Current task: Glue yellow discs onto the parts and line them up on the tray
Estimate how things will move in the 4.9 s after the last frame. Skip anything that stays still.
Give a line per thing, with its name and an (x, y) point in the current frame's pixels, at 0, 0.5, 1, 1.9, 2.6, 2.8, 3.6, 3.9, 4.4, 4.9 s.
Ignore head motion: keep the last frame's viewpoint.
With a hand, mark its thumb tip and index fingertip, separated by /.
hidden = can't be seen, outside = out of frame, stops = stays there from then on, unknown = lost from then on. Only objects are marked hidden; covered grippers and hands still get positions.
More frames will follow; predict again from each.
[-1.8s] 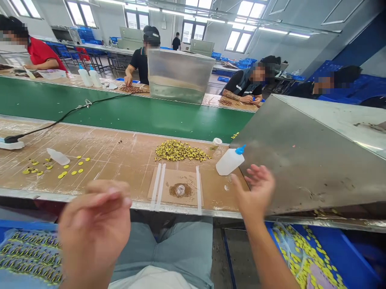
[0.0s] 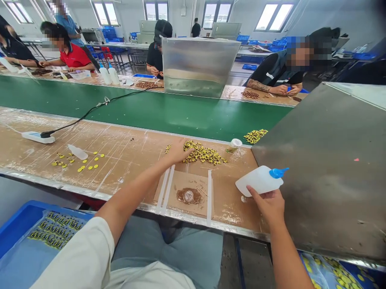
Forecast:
large pile of yellow and black parts: (199, 153) (194, 150) (187, 152) (184, 157) (187, 160) (187, 159) (190, 156) stops
small pile of yellow and black parts: (256, 136) (256, 136) (256, 136) (256, 136) (256, 136) (256, 136) (246, 134) (242, 141) (238, 144) (233, 141)
left hand: (194, 149)/(190, 141) (182, 142)/(181, 136) (186, 147)/(190, 144) (178, 145)/(182, 142) (178, 157)/(181, 146) (176, 156)/(179, 144) (170, 146)/(172, 137) (171, 147)/(174, 136) stops
right hand: (248, 186)/(261, 178) (212, 168)/(222, 159) (199, 155)/(203, 149) (196, 152)/(194, 147) (186, 147)/(185, 144) (187, 141)/(186, 141) (232, 118)/(238, 122) (246, 120)/(253, 127) (247, 124)/(251, 130) (238, 122)/(246, 127)

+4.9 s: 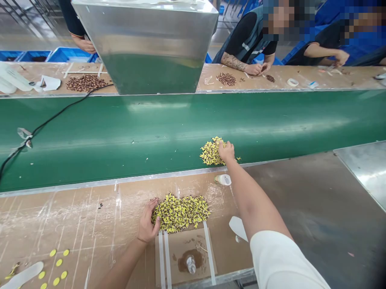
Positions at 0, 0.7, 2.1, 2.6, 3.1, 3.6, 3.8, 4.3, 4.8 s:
small tube with white cap: (223, 179) (223, 179) (223, 179) (226, 181) (235, 181) stops
small pile of yellow and black parts: (216, 153) (209, 153) (200, 157) (199, 158) (196, 158) (186, 161) (184, 165) (182, 182) (180, 182)
left hand: (158, 217)/(158, 203) (166, 177)/(167, 170) (198, 143)/(201, 139) (200, 144)/(201, 138) (193, 148)/(195, 144) (188, 152)/(192, 149) (187, 156)/(191, 154) (178, 176)/(184, 170) (174, 173)/(179, 167)
right hand: (221, 142)/(229, 143) (216, 143)/(225, 148) (204, 165)/(206, 158) (222, 176)/(235, 178) (216, 177)/(227, 176) (197, 156)/(196, 150) (193, 163)/(192, 158) (198, 182)/(197, 174) (189, 182)/(189, 169)

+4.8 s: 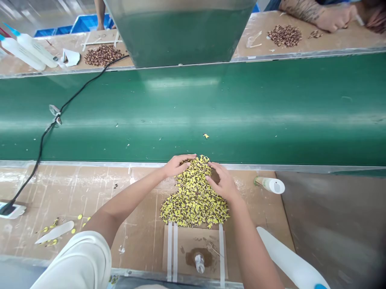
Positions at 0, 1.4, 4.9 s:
white glue bottle with blue nozzle: (289, 262) (289, 262) (283, 268)
right hand: (208, 177)/(209, 163) (196, 163)/(193, 155) (256, 261)/(275, 250)

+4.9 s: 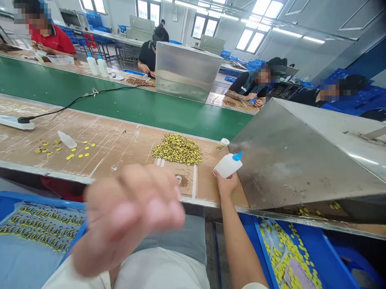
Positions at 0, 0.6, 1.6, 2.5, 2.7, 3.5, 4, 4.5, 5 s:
white glue bottle with blue nozzle: (228, 165) (219, 184) (214, 185) (210, 182) (210, 182) (210, 182) (213, 177) (237, 164) (240, 160)
left hand: (91, 219)/(125, 215) (225, 190)/(217, 170) (210, 187)/(203, 182) (198, 185)/(199, 184) (196, 184)/(198, 184) (195, 183)/(198, 184) (214, 186)/(203, 173) unknown
right hand: (215, 170)/(227, 170) (214, 203)/(216, 189) (221, 186)/(217, 181) (213, 182)/(211, 180) (212, 181)/(211, 180) (210, 180)/(211, 179) (223, 177)/(216, 173) (238, 170)/(232, 166) (314, 232)/(310, 230)

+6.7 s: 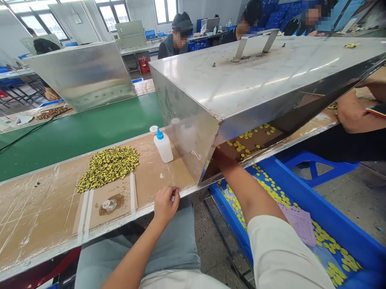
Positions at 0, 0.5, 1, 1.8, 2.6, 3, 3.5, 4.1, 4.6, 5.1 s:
handful of yellow discs: hidden hidden hidden (73, 198) (75, 198) (74, 199) (74, 200) (65, 205) (62, 203) (59, 201)
small yellow and black part: hidden hidden hidden hidden (120, 169) (119, 172) (119, 177) (103, 185) (69, 197) (70, 199)

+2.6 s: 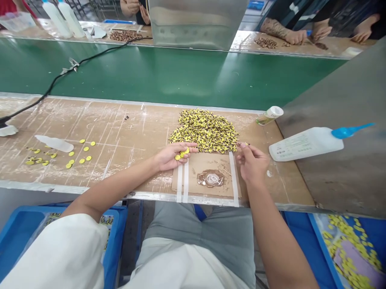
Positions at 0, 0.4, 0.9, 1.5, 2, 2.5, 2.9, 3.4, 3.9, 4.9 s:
handful of yellow discs: (182, 154) (180, 154) (178, 155) (178, 158) (187, 158) (198, 159) (194, 151) (190, 157) stops
small yellow and black part: (239, 144) (243, 148) (235, 154) (228, 157) (204, 157) (211, 162) (229, 165) (225, 176) (218, 177) (218, 176)
left hand: (188, 150)/(196, 145) (187, 148)/(192, 146) (184, 150)/(192, 148) (189, 149)/(190, 149) (205, 155)/(205, 157) (211, 161)/(212, 154) (201, 147)/(204, 143) (193, 150)/(198, 149) (194, 156)/(198, 151) (194, 156)/(197, 152)
right hand: (242, 145)/(240, 146) (242, 152)/(243, 151) (239, 154)/(238, 151) (230, 157)/(231, 154) (205, 161)/(206, 156) (211, 158)/(208, 157) (231, 164)/(229, 159) (227, 179)/(230, 175) (221, 181)/(221, 177) (222, 181)/(221, 176)

